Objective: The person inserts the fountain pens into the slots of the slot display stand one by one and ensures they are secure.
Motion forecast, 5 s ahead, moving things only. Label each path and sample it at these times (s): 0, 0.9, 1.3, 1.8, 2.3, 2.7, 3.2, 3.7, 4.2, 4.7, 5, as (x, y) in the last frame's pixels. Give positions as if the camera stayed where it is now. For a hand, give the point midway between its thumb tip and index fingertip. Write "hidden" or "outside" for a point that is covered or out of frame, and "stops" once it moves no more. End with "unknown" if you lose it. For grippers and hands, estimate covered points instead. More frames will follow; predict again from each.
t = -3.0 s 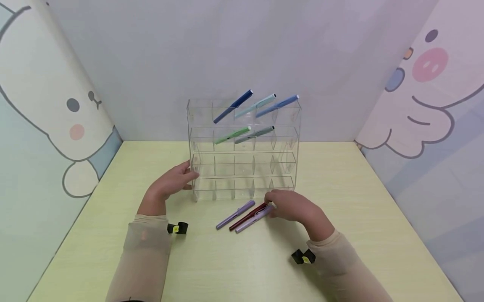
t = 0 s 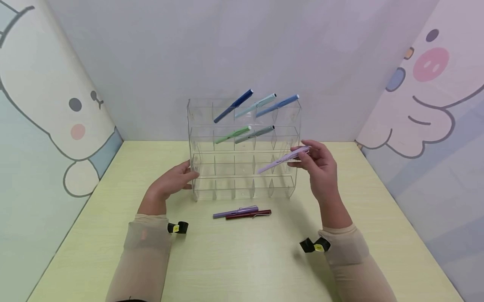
pale lilac fountain pen: (284, 159) (301, 128) (292, 130) (278, 134) stops
right hand: (303, 149) (324, 121) (313, 122) (298, 126) (293, 126) (295, 126) (308, 131) (301, 147) (277, 177) (261, 204) (261, 213)

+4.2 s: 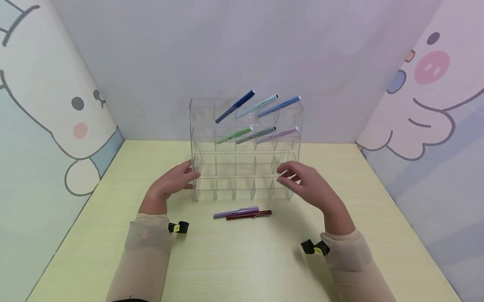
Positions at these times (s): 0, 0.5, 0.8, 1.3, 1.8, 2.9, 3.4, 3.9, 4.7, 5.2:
dark red fountain pen: (249, 215) (249, 215) (249, 215) (249, 215) (248, 213) (267, 169) (261, 153) (250, 156) (237, 160) (235, 161)
right hand: (278, 178) (261, 204) (261, 214) (267, 218) (266, 211) (282, 160) (276, 147) (262, 149) (247, 154) (245, 155)

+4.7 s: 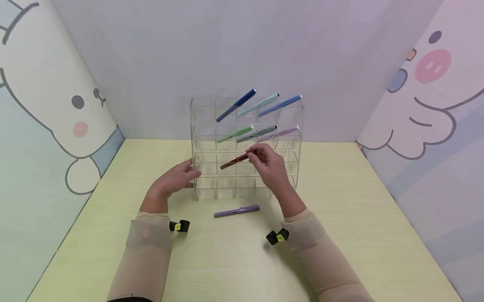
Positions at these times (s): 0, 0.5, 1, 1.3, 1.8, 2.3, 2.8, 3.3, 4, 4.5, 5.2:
purple fountain pen: (237, 211) (237, 211) (237, 211) (237, 211) (237, 211) (237, 211) (237, 211) (237, 211) (239, 209) (243, 205) (269, 171)
right hand: (248, 153) (246, 154) (266, 158) (267, 175) (258, 196) (254, 207) (254, 213) (256, 213) (256, 207) (251, 197) (286, 163)

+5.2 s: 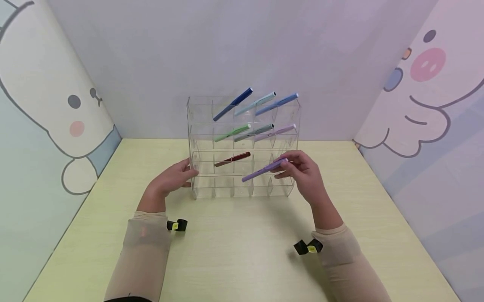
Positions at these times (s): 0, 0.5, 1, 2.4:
purple fountain pen: (265, 169) (273, 154) (269, 155) (254, 159)
right hand: (283, 161) (292, 151) (285, 152) (268, 156)

